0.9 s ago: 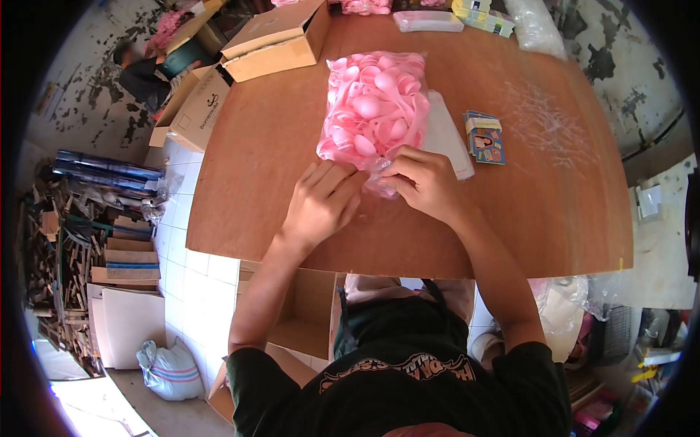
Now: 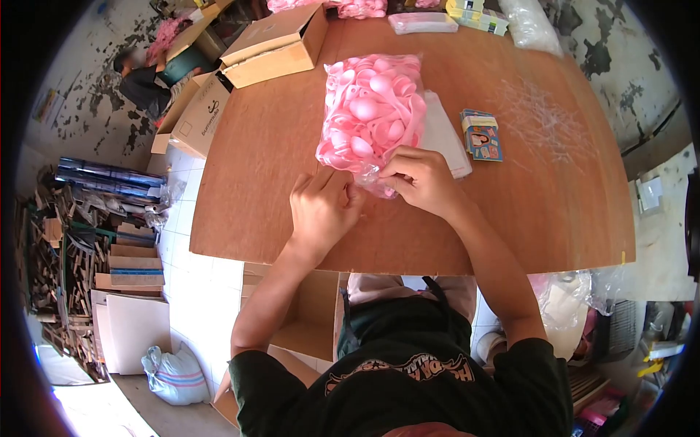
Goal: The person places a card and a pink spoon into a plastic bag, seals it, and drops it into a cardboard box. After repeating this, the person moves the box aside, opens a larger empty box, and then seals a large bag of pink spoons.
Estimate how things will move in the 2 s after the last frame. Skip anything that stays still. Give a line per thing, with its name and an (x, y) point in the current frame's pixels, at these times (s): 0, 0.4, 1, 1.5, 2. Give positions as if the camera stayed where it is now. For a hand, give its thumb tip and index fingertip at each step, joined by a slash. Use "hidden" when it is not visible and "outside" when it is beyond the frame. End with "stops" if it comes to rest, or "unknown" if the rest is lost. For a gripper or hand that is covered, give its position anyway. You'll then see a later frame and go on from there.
large clear bag of pink spoons: (372, 114) (372, 115) (369, 118) (361, 120) (355, 117)
left hand: (349, 188)/(347, 186) (351, 193)/(352, 188) (343, 200)/(342, 197) (351, 195)/(349, 191) (322, 190)/(317, 185)

